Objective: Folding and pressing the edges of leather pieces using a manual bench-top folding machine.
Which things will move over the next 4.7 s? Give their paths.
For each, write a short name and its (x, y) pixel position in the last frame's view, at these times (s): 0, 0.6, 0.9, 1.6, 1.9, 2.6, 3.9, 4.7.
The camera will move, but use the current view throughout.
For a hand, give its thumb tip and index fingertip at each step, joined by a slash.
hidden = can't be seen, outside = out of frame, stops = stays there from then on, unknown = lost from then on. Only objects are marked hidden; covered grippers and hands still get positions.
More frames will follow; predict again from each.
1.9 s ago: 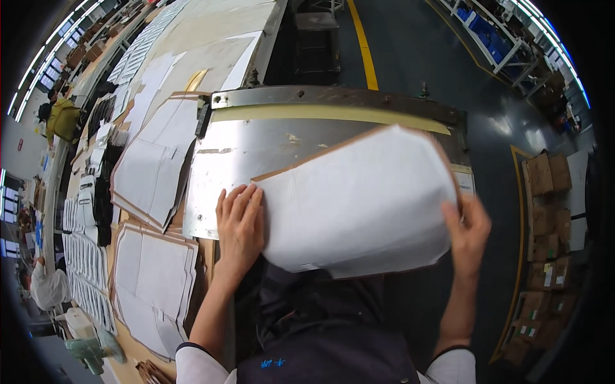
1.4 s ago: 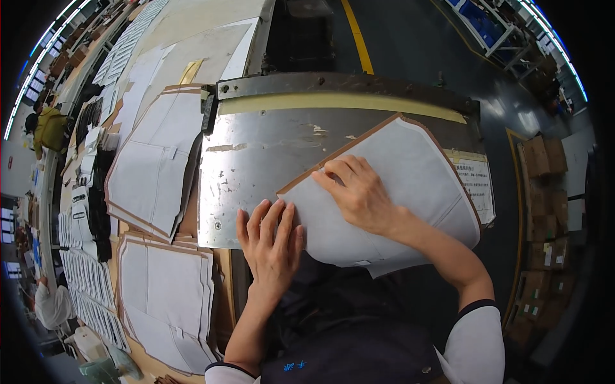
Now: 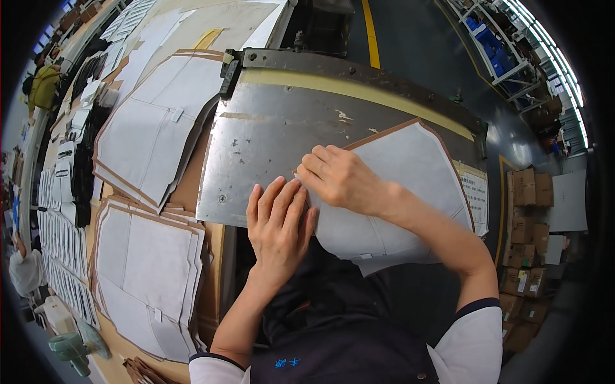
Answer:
white-backed brown leather panel: (394, 197) (388, 197) (388, 195) (385, 190) (383, 188) (382, 187) (400, 199) (340, 208)
left hand: (310, 208)/(302, 189) (305, 211)/(304, 189) (305, 212)/(306, 189) (304, 215)/(302, 191) (301, 216)/(302, 190) (300, 217)/(303, 189) (327, 188)/(306, 151) (234, 195)/(228, 186)
right hand: (311, 182)/(307, 173) (311, 180)/(309, 173) (309, 180)/(309, 174) (327, 183)/(312, 163) (324, 188)/(308, 167) (318, 193)/(301, 169) (481, 265)/(487, 261) (437, 248)/(446, 230)

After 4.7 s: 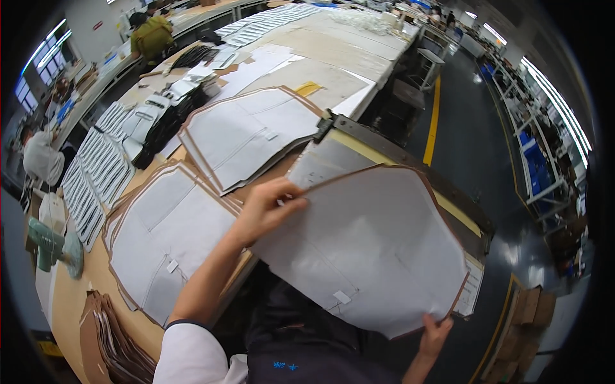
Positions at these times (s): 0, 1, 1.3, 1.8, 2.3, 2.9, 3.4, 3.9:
white-backed brown leather panel: (363, 250) (249, 128) stops
white-backed brown leather panel: (163, 240) (163, 240) (163, 240) (171, 247) (170, 239) (377, 211) (377, 222) (379, 236)
left hand: (304, 204)/(300, 197) (187, 181)/(190, 178) (182, 298)/(177, 289) (201, 306)/(196, 298) (189, 272)/(193, 254) (312, 233)/(311, 238) (391, 192)/(403, 176) (389, 209)/(397, 187)
right hand: (424, 318)/(436, 305) (257, 211)/(247, 204) (227, 245)/(220, 232) (214, 265)/(201, 246) (185, 201)/(168, 194) (455, 221)/(446, 214) (398, 208)/(405, 189) (403, 215)/(410, 193)

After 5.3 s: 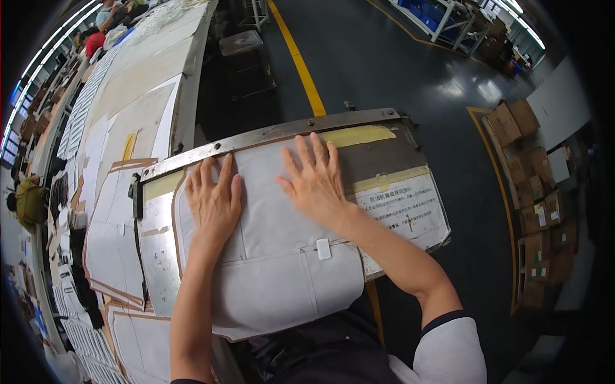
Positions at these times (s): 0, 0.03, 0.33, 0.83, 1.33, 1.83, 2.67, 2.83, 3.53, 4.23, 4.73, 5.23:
white-backed brown leather panel: (269, 245) (271, 243) (274, 241) (275, 244) (272, 244) (269, 245) (270, 244) (268, 245) (267, 247) (267, 246) (257, 238) (257, 239)
left hand: (238, 179)/(229, 156) (237, 179)/(228, 157) (234, 175)/(227, 155) (233, 173)/(228, 153) (235, 175)/(227, 154) (236, 179)/(224, 160) (239, 178)/(228, 157) (238, 177)/(228, 156) (240, 180)/(233, 157) (239, 187)/(235, 163) stops
right hand: (279, 179)/(287, 148) (278, 181)/(286, 149) (276, 185)/(286, 154) (279, 178)/(285, 147) (271, 178)/(286, 144) (275, 181)/(283, 147) (275, 183)/(282, 147) (272, 184)/(281, 148) (275, 190)/(281, 153) (276, 191)/(282, 154) (278, 201)/(284, 161) (281, 197)/(285, 158)

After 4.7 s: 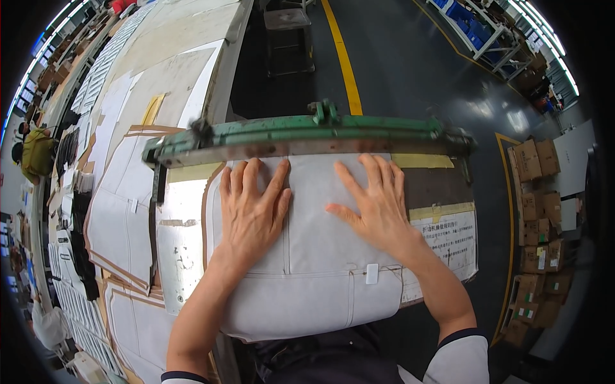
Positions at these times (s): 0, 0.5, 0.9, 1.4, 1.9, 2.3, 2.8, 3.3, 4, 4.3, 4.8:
white-backed brown leather panel: (307, 254) (309, 255) (308, 255) (302, 278) (295, 283) (287, 281) (285, 282) (290, 282) (295, 284) stops
left hand: (285, 192)/(284, 163) (287, 191)/(287, 162) (286, 189)/(282, 161) (291, 243)/(287, 211) (278, 269)/(278, 236) (250, 256)/(241, 225) (244, 238)/(237, 209) (247, 247)/(264, 214) (252, 249)/(275, 221) (258, 246)/(279, 219) (268, 243)/(284, 217)
right hand: (328, 210)/(341, 167) (331, 206)/(343, 164) (329, 203)/(341, 163) (344, 254)/(354, 217) (294, 241)/(288, 214) (274, 229)/(260, 209) (272, 232)/(252, 210) (301, 236)/(291, 217) (311, 238)/(306, 223) (311, 238)/(306, 224) (310, 243)/(300, 218)

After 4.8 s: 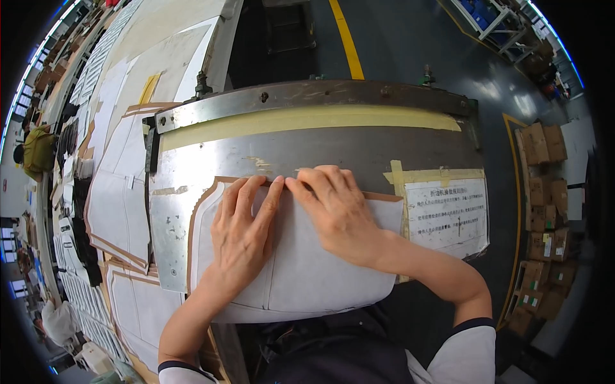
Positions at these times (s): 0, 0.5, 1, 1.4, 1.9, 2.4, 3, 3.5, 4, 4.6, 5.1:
white-backed brown leather panel: (291, 256) (299, 258) (289, 256) (290, 246) (301, 220) (333, 210) (319, 220) (314, 213) (318, 214) (317, 213) (313, 214)
left hand: (263, 210)/(280, 180) (260, 208)/(277, 180) (186, 304)/(160, 299) (210, 302)/(205, 292) (300, 38)/(313, 26) (296, 154)/(293, 122) (285, 177)/(282, 152) (279, 150)/(275, 118) (274, 146)/(269, 115) (266, 142)/(259, 115) (265, 138)/(256, 111)
right hand: (308, 209)/(297, 180) (401, 219)/(394, 198) (320, 207)/(325, 171) (328, 197)/(335, 180) (344, 296)/(339, 291) (345, 374)/(332, 365) (323, 177)/(319, 148) (313, 149)/(306, 124) (345, 146)/(349, 119) stops

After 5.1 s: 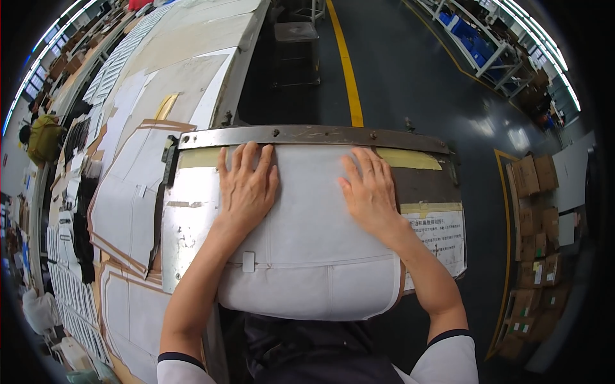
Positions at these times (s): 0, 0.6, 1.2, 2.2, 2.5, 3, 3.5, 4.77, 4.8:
white-backed brown leather panel: (307, 237) (308, 238) (306, 236) (305, 233) (303, 234) (304, 236) (308, 243) (294, 263) (294, 263)
left hand: (272, 170)/(267, 146) (269, 174)/(261, 152) (278, 178)/(268, 152) (276, 188)/(270, 160) (276, 188)/(271, 160) (276, 187)/(271, 161) (274, 188)/(272, 166) (259, 228)/(271, 202) (258, 228)/(272, 202)
right hand: (341, 181)/(346, 158) (331, 186)/(341, 156) (330, 185)/(336, 155) (325, 202)/(335, 167) (327, 203)/(335, 168) (328, 202)/(335, 170) (329, 202)/(340, 171) (303, 224)/(293, 209) (303, 224)/(293, 210)

